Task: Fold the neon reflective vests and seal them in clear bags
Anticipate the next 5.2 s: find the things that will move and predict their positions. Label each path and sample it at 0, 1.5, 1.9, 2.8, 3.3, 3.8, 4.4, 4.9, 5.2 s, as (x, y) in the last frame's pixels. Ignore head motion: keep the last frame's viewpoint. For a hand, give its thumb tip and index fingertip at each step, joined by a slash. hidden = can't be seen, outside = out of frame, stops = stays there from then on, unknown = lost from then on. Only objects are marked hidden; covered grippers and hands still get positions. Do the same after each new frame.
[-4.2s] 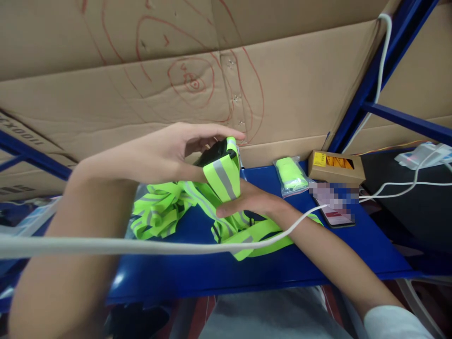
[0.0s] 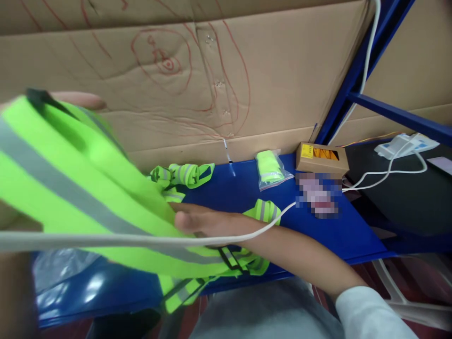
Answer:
neon reflective strap vest: (134, 221) (152, 255) (198, 216) (226, 218) (232, 217) (234, 211) stops
right hand: (140, 235)/(128, 231) (246, 276)/(244, 263) (257, 155)/(250, 154) (251, 337)/(239, 270) (262, 283)/(246, 248) (254, 282)/(242, 260) (260, 270)/(243, 263) (260, 281)/(257, 251) (256, 251)/(256, 229)

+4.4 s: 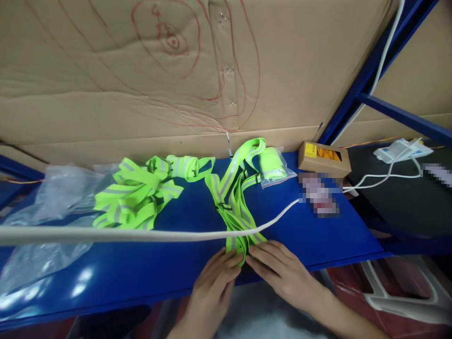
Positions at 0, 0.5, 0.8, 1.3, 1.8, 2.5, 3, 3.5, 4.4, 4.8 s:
neon reflective strap vest: (237, 205) (238, 206) (239, 206) (237, 209) (239, 212) (248, 213) stops
left hand: (231, 273)/(245, 271) (240, 288)/(242, 272) (235, 262)/(232, 245) (230, 253)/(232, 241) (225, 280)/(234, 253) (261, 257)/(273, 224) (245, 229)/(254, 222) (266, 238)/(264, 241) (244, 219)/(242, 218) (237, 211)/(252, 212)
right hand: (262, 267)/(245, 261) (262, 279)/(260, 248) (259, 249)/(259, 226) (263, 239)/(253, 228) (261, 278)/(252, 259) (294, 278)/(280, 269) (301, 265)/(290, 263) (299, 285)/(293, 265) (281, 276)/(274, 243) (280, 278)/(268, 253)

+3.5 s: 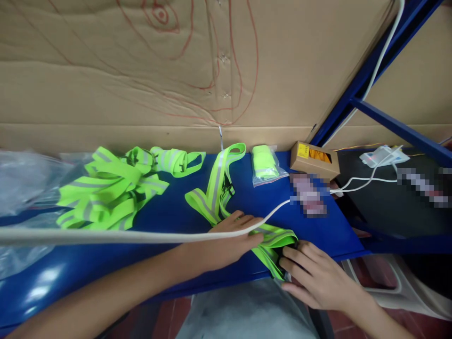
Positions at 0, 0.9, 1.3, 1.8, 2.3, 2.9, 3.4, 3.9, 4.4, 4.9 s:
neon reflective strap vest: (237, 215) (234, 213) (236, 214) (235, 213) (236, 213) (239, 218) (246, 238) (246, 239) (242, 238) (240, 227)
left hand: (255, 238)/(253, 241) (233, 218)/(231, 217) (227, 210)/(242, 211) (234, 216)/(241, 215) (237, 227)/(246, 224) (253, 221)/(249, 219) (261, 216)/(257, 214) (258, 212)/(255, 208) (258, 217)/(258, 215) (256, 212)/(258, 210)
right hand: (286, 286)/(281, 266) (268, 277)/(262, 243) (267, 278)/(256, 253) (271, 276)/(256, 260) (251, 245)/(247, 240) (252, 275)/(244, 255) (242, 280)/(242, 272) (255, 286)/(242, 265) (236, 268)/(231, 258) (238, 295)/(234, 238)

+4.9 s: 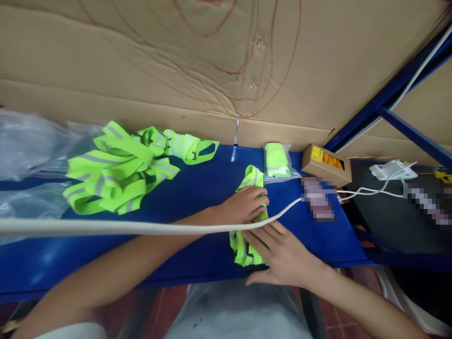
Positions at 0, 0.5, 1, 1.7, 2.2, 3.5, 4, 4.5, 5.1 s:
neon reflective strap vest: (249, 221) (249, 228) (252, 237) (249, 224) (252, 223) (255, 228) (254, 217) (252, 219) (260, 208)
left hand: (265, 208)/(266, 207) (261, 208)/(265, 204) (260, 211)/(265, 204) (263, 209)/(265, 204) (256, 187)/(257, 191) (247, 224)/(239, 220) (262, 232)/(250, 210) (259, 229)/(250, 209) (136, 187)/(124, 171)
right hand: (244, 288)/(243, 231) (256, 269)/(244, 255) (249, 238)/(246, 226) (248, 246)/(241, 227) (245, 207)/(250, 199) (246, 228)/(259, 216) (245, 208)/(257, 207) (245, 213)/(246, 205) (254, 200)/(258, 199)

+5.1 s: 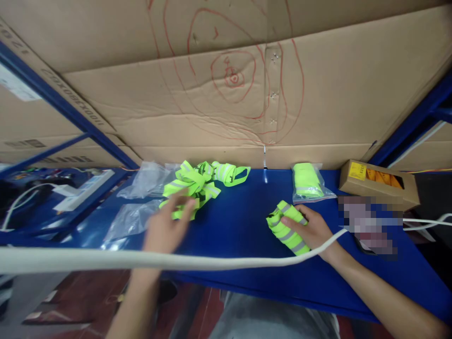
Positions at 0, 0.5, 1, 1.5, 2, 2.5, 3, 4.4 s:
neon reflective strap vest: (289, 228) (287, 228) (296, 232) (290, 230) (289, 227) (294, 224) (297, 219) (289, 218)
clear zip bag: (129, 222) (183, 229) (246, 236) (264, 202) (264, 191) (265, 194) (265, 187) (273, 205)
right hand: (280, 218)/(287, 219) (279, 211)/(280, 214) (290, 222)/(287, 215) (288, 221)/(281, 215) (282, 220)/(284, 217) (285, 210)/(296, 213) (297, 199)/(293, 197) (300, 186)/(295, 197)

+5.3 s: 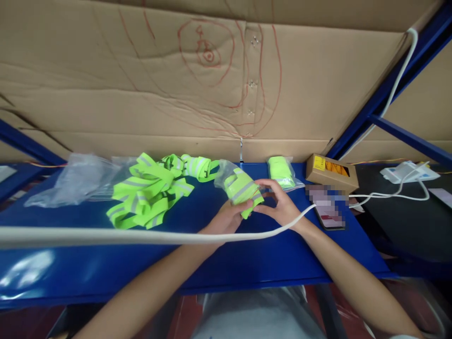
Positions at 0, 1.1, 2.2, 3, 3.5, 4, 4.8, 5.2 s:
neon reflective strap vest: (242, 190) (246, 188) (257, 215) (256, 225) (256, 218) (253, 218) (246, 221) (245, 221)
clear zip bag: (235, 184) (247, 189) (257, 210) (257, 221) (256, 214) (253, 213) (246, 215) (245, 214)
left hand: (254, 201)/(253, 190) (256, 201)/(259, 203) (243, 200)/(244, 196) (236, 211)/(241, 199) (236, 205)/(235, 198) (245, 196)/(247, 186) (245, 198)/(244, 194) (245, 197)/(244, 193)
right hand: (254, 209)/(256, 185) (254, 203)/(255, 193) (271, 204)/(273, 198) (278, 214)/(282, 213) (279, 200)/(281, 194) (278, 204)/(281, 194) (271, 200)/(273, 203) (272, 197)/(274, 199)

